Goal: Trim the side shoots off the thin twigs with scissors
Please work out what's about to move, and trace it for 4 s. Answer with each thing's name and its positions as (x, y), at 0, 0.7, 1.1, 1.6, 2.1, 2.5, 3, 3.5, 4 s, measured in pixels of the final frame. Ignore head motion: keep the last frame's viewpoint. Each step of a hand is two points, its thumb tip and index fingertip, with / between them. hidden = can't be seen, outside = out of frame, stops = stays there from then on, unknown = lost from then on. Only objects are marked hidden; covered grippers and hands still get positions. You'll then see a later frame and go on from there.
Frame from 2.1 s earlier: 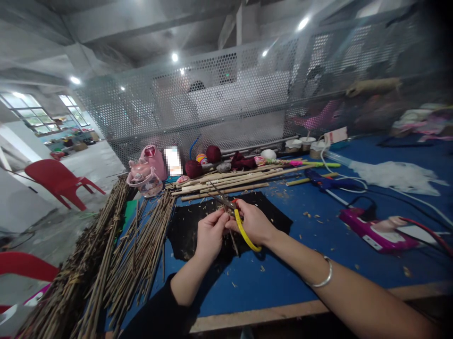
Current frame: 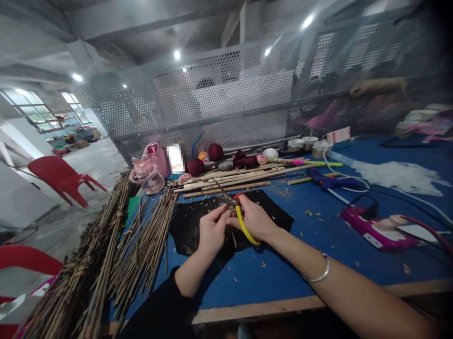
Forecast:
left hand: (229, 211)/(229, 205) (225, 211)/(227, 203) (236, 202)/(239, 199) (231, 205)/(233, 202) (231, 209)/(232, 203) (227, 207)/(230, 204) (224, 207)/(229, 205) (226, 208)/(233, 207) (223, 207)/(228, 208)

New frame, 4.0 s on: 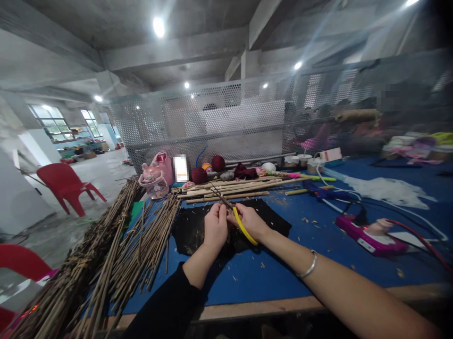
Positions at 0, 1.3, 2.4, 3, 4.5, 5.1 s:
left hand: (225, 206)/(229, 208) (228, 207)/(234, 208) (228, 208)/(227, 211) (229, 207)/(232, 211) (236, 211)/(240, 213) (233, 209)/(233, 211)

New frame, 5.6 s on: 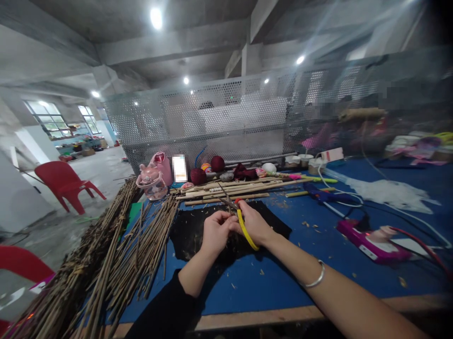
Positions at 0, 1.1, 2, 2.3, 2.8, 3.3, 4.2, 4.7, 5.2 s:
scissors with yellow and red handles: (239, 212) (238, 213) (236, 214) (235, 214) (237, 211) (235, 213) (237, 214) (244, 205) (253, 194)
thin brown twig: (233, 226) (231, 223) (228, 222) (228, 222) (217, 209) (229, 218) (230, 221) (219, 207) (215, 204)
left hand: (237, 217)/(233, 221) (234, 217)/(230, 220) (228, 213)/(226, 221) (229, 215)/(226, 222) (220, 209)/(225, 214) (229, 213)/(233, 214) (228, 213)/(232, 220) (223, 209)/(227, 215) (218, 207)/(223, 211)
right hand: (228, 224)/(236, 212) (229, 226)/(236, 213) (226, 224)/(235, 220) (226, 225)/(234, 214) (229, 221)/(235, 223) (228, 229)/(233, 213) (228, 225)/(235, 218) (237, 213)/(243, 216) (246, 204)/(250, 207)

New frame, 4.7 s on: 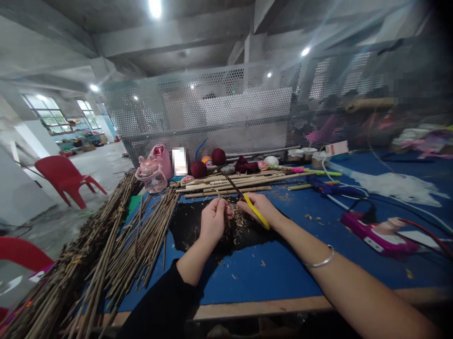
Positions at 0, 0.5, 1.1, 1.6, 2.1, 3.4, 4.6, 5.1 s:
scissors with yellow and red handles: (246, 197) (254, 186) (282, 190) (278, 191) (300, 178) (290, 180) (265, 188) (244, 205)
thin brown twig: (220, 199) (216, 195) (250, 195) (252, 193) (270, 203) (276, 207) (229, 203) (225, 199)
left hand: (224, 201)/(228, 206) (219, 198)/(223, 203) (253, 205)/(246, 209) (251, 202)/(245, 204) (266, 218)/(264, 213) (265, 214)/(269, 217) (228, 207)/(227, 213) (226, 199)/(230, 204)
right hand: (238, 204)/(244, 208) (247, 197)/(252, 200) (269, 193)/(268, 195) (267, 194)/(266, 197) (287, 183)/(282, 182) (279, 184)/(276, 186) (264, 197)/(262, 196) (238, 216)/(242, 204)

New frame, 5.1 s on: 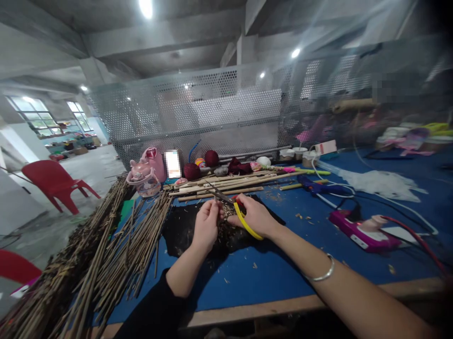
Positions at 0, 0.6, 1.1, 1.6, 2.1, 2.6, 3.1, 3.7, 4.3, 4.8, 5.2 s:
thin brown twig: (217, 202) (223, 213) (224, 213) (224, 213) (225, 215) (222, 215) (224, 216) (228, 214) stops
left hand: (217, 203)/(222, 207) (223, 209)/(229, 210) (223, 210)/(227, 211) (222, 210)/(227, 213) (223, 210)/(228, 209) (220, 209)/(225, 210) (224, 210)/(226, 208) (228, 215)/(236, 215) (226, 213)/(230, 214) (225, 211)/(227, 212) (226, 213)/(226, 213)
right hand: (230, 218)/(234, 207) (227, 228)/(230, 205) (227, 226)/(230, 205) (226, 229)/(229, 206) (222, 227)/(229, 213) (225, 219)/(231, 212) (226, 219)/(233, 212) (229, 215)/(237, 208) (227, 213)/(235, 209) (228, 212)/(236, 211) (227, 219)/(235, 206)

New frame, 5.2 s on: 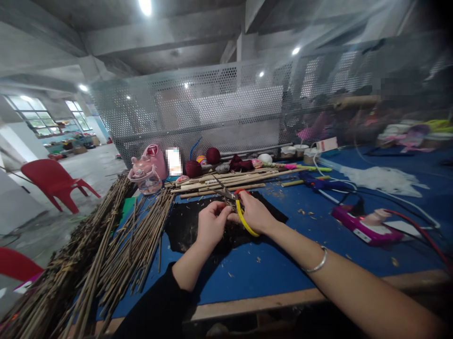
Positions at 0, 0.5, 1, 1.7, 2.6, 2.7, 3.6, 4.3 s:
right hand: (229, 214)/(237, 202) (229, 216)/(236, 206) (230, 213)/(238, 211) (227, 219)/(234, 208) stops

